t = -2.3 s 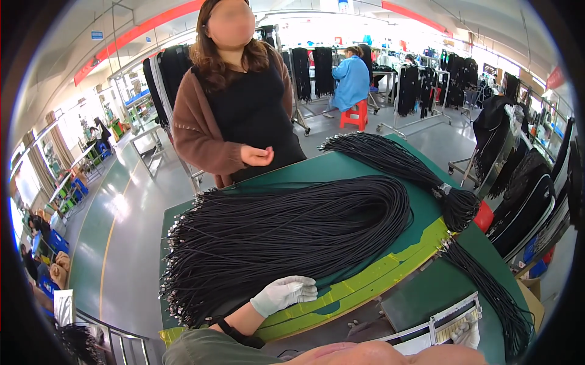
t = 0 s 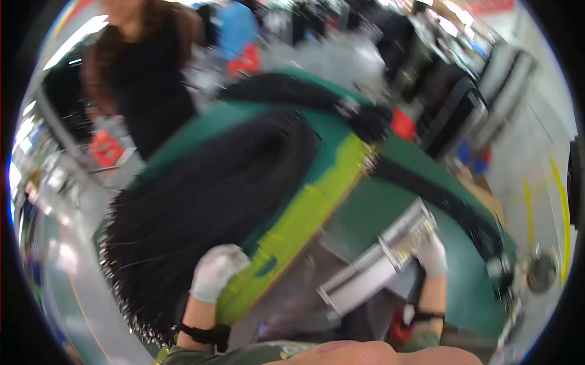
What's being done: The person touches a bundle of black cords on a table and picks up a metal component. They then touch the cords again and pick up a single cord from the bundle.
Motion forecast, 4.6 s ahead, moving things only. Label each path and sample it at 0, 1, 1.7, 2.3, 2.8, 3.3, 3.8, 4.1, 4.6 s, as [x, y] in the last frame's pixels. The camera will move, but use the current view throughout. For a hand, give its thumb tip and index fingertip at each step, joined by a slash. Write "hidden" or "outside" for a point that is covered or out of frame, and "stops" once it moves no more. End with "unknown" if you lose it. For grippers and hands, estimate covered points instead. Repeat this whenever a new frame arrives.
left hand: [231, 261]/[236, 251] [215, 239]/[218, 218] [156, 182]/[171, 169] [149, 185]/[172, 162] [180, 195]/[190, 174] [206, 196]/[205, 177] [199, 187]/[202, 169] [179, 179]/[185, 157] [186, 180]/[193, 169]
right hand: [430, 232]/[420, 225] [401, 211]/[398, 216] stops

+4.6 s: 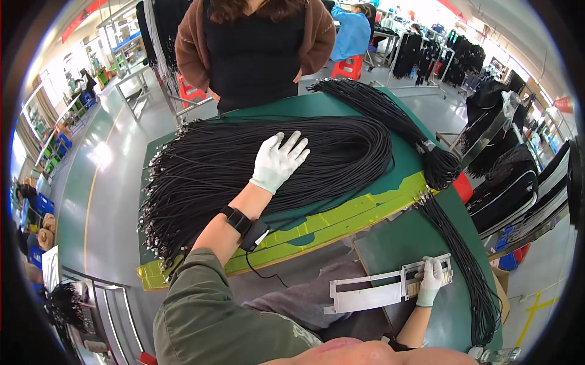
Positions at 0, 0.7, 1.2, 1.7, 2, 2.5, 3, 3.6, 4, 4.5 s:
left hand: [275, 137]/[286, 132] [276, 135]/[294, 126] [271, 139]/[295, 134] [262, 142]/[297, 140] [263, 145]/[296, 143] [266, 138]/[299, 138] [257, 133]/[295, 127] [266, 141]/[289, 132] [255, 137]/[285, 136] [263, 143]/[277, 120]

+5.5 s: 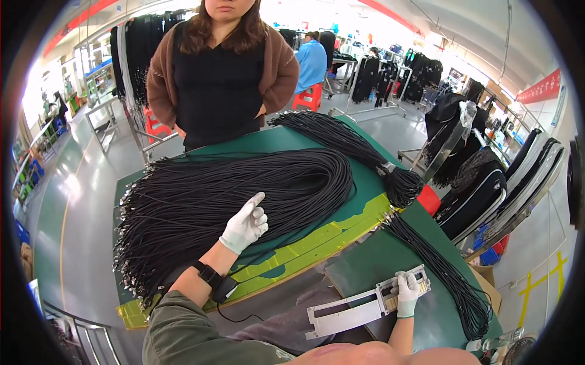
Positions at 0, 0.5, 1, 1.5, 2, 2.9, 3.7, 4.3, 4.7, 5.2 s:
left hand: [251, 202]/[262, 195] [219, 171]/[240, 160] [228, 180]/[238, 168] [200, 157]/[222, 145] [176, 150]/[202, 129] [246, 196]/[256, 207] [242, 207]/[272, 204] [255, 249]/[278, 250] [259, 259]/[274, 257] [260, 262]/[274, 259]
right hand: [401, 274]/[397, 276] [401, 275]/[398, 275] [403, 274]/[399, 275] [401, 271]/[397, 271] [400, 275]/[396, 275] [399, 274]/[395, 275] [428, 268]/[402, 248] [392, 259]/[365, 251] [345, 241]/[334, 239] [345, 243]/[336, 242]

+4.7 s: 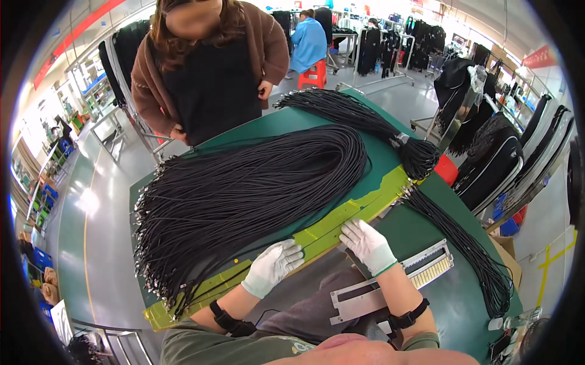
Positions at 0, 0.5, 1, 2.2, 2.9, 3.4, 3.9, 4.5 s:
right hand: [363, 220]/[352, 219] [364, 223]/[355, 221] [364, 223]/[356, 220] [364, 223]/[349, 224] [385, 207]/[371, 207] [389, 203]/[374, 202] [382, 220]/[366, 219] [425, 240]/[417, 244]

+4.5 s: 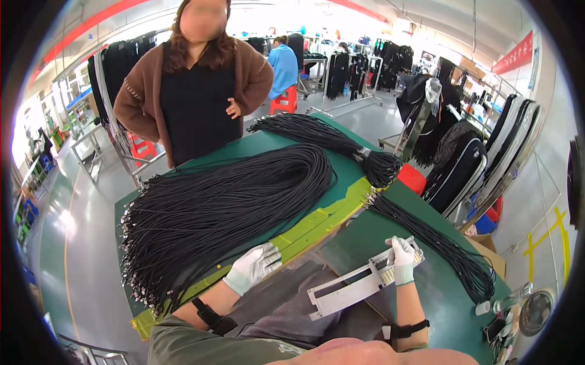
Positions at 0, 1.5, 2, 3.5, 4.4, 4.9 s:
left hand: [259, 250]/[271, 246] [265, 258]/[266, 271] [259, 253]/[262, 271] [266, 255]/[270, 266] [268, 259]/[273, 258] [267, 258]/[270, 266]
right hand: [393, 238]/[386, 243] [386, 245]/[380, 246] [386, 245]/[381, 246] [389, 245]/[391, 240] [383, 251]/[385, 245] [383, 251]/[385, 245]

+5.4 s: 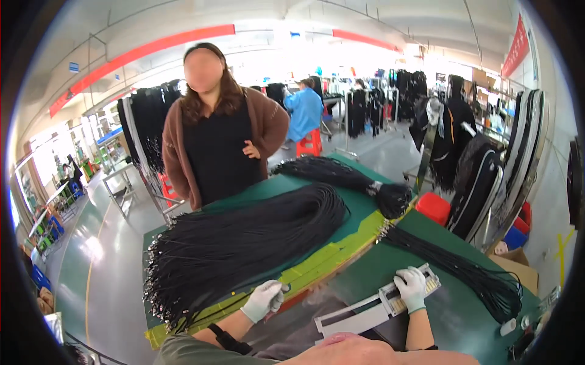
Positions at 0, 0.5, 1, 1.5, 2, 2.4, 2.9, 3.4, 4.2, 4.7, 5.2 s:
flat silver metal frame component: [380, 305] [380, 303] [380, 307] [379, 303] [379, 306] [380, 308] [384, 306] [361, 304] stops
left hand: [276, 284]/[281, 291] [279, 285]/[286, 284] [278, 296]/[282, 294] [276, 290]/[278, 288] [277, 292]/[279, 291] [233, 255]/[248, 246] [202, 223]/[211, 208] [200, 224]/[214, 211] [242, 250]/[219, 210] [250, 251]/[230, 215] [247, 256]/[232, 214]
right hand: [397, 279]/[399, 274] [399, 274]/[401, 270] [397, 279]/[400, 276] [398, 276]/[400, 271] [402, 276]/[404, 271] [404, 279]/[405, 274] [411, 275]/[411, 271] [392, 266]/[398, 250] [327, 258]/[334, 222] [340, 275]/[344, 257] [288, 274]/[289, 238]

